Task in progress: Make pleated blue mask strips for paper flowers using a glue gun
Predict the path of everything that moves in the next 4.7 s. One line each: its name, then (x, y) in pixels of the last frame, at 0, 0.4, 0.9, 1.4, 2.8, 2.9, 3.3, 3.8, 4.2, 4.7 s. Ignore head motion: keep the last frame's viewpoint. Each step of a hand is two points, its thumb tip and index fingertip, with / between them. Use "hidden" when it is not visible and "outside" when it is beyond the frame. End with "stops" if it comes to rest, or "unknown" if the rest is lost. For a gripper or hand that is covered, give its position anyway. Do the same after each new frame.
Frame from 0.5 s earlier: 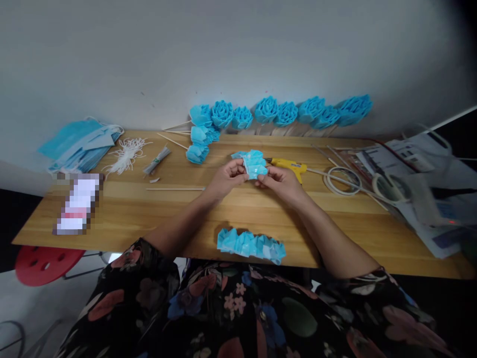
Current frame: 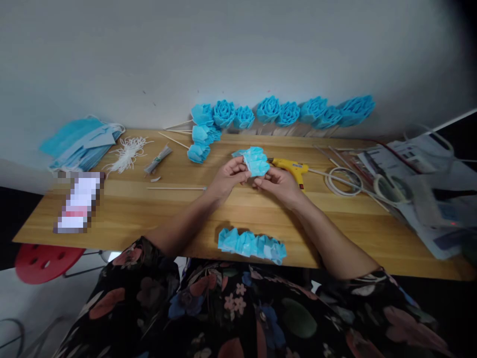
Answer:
left hand: (255, 174)/(252, 162) (255, 175)/(251, 163) (250, 170)/(245, 156) (246, 170)/(244, 156) (256, 177)/(255, 163) (256, 176)/(255, 162) (255, 175)/(254, 161) (236, 171)/(245, 159) (233, 170)/(243, 165) (242, 171)/(252, 169)
right hand: (253, 181)/(254, 180) (250, 182)/(253, 183) (254, 179)/(259, 182) (259, 179)/(259, 182) (266, 173)/(266, 169) (269, 168)/(265, 169) (267, 169)/(264, 159) (262, 172)/(261, 168) (268, 170)/(261, 162) (246, 237)/(232, 222)

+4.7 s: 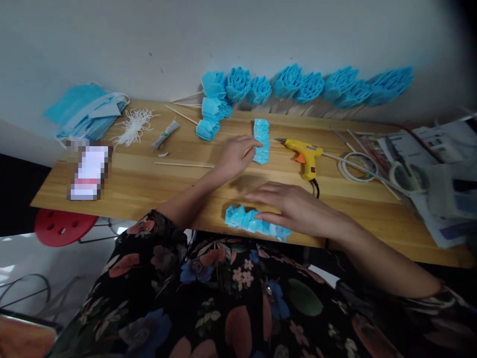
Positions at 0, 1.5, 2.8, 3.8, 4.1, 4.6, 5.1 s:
row of blue mask petals: (257, 224) (245, 220) (239, 205) (247, 205) stops
small blue mask petal: hidden (229, 206) (261, 154) (276, 129) (287, 129) (283, 136) (278, 143)
left hand: (253, 150)/(263, 149) (227, 190)/(220, 200) (271, 138)/(267, 141) (270, 122)/(272, 117) (279, 133)/(286, 133) (279, 133)/(278, 131) (280, 132)/(273, 141)
right hand: (255, 213)/(241, 200) (251, 219)/(247, 224) (242, 217)/(235, 211) (288, 127)/(281, 124) (295, 123)/(280, 130) (277, 140)/(281, 130) (287, 132)/(280, 139)

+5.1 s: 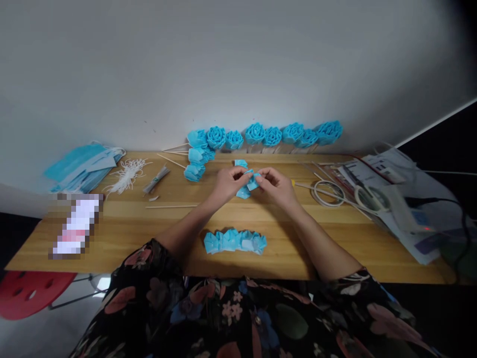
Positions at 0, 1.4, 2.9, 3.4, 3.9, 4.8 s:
pleated blue mask strip: (241, 181) (241, 181) (249, 187) (244, 175) (233, 182) (231, 171)
small blue mask petal: (252, 183) (256, 223) stops
small blue mask petal: hidden (251, 191) (259, 172) (247, 161) (268, 182) (250, 200)
left hand: (253, 173)/(249, 180) (257, 184)/(255, 173) (243, 154)/(247, 163) (246, 186)/(245, 185) (236, 171)/(240, 169) (240, 181)/(241, 176)
right hand: (257, 175)/(255, 178) (257, 186)/(257, 180) (257, 169)/(259, 166) (252, 156)/(255, 150) (267, 178)/(268, 177) (256, 191)/(252, 193)

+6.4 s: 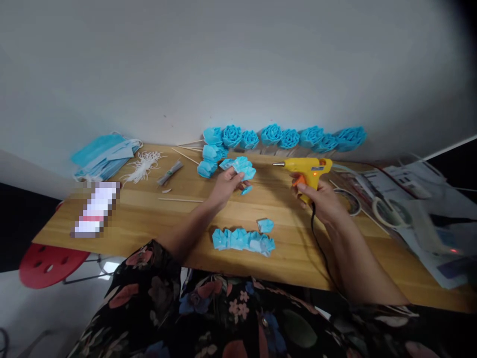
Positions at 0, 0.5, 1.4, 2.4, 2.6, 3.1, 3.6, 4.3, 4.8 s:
yellow glue gun: (308, 169) (293, 180) (281, 187) (286, 184) (289, 184) (285, 187) (283, 187) (292, 180) (294, 180)
right hand: (294, 183)/(292, 179) (280, 194)/(281, 190) (278, 197)/(277, 197) (283, 195)/(281, 188) (284, 193)/(282, 188) (281, 197)/(276, 190) (280, 197)/(274, 191) (288, 190)/(288, 184) (297, 185)/(301, 194)

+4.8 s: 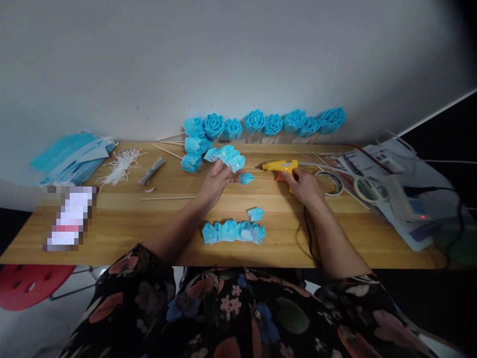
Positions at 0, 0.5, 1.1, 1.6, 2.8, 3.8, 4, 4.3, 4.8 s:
pleated blue mask strip: (227, 157) (230, 156) (233, 158) (238, 164) (243, 167) stops
left hand: (235, 165)/(236, 155) (238, 165)/(240, 155) (240, 168)/(243, 159) (243, 172)/(247, 166) (251, 182)/(250, 174) (251, 182)/(248, 170) (254, 185)/(249, 173) (254, 187)/(250, 175) (251, 183)/(248, 171)
right hand: (284, 171)/(289, 180) (256, 176)/(258, 182) (257, 172)/(260, 176) (258, 173)/(260, 177) (249, 184)/(256, 182) (252, 181)/(255, 186) (250, 185)/(255, 190) (251, 187)/(253, 189) (251, 182)/(259, 190)

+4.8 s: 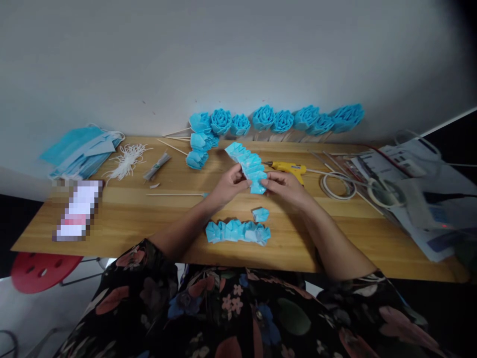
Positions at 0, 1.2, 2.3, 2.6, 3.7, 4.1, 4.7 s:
right hand: (257, 181)/(265, 190) (257, 181)/(266, 190) (255, 184)/(260, 190) (259, 180)/(258, 182) (262, 175)/(261, 182) stops

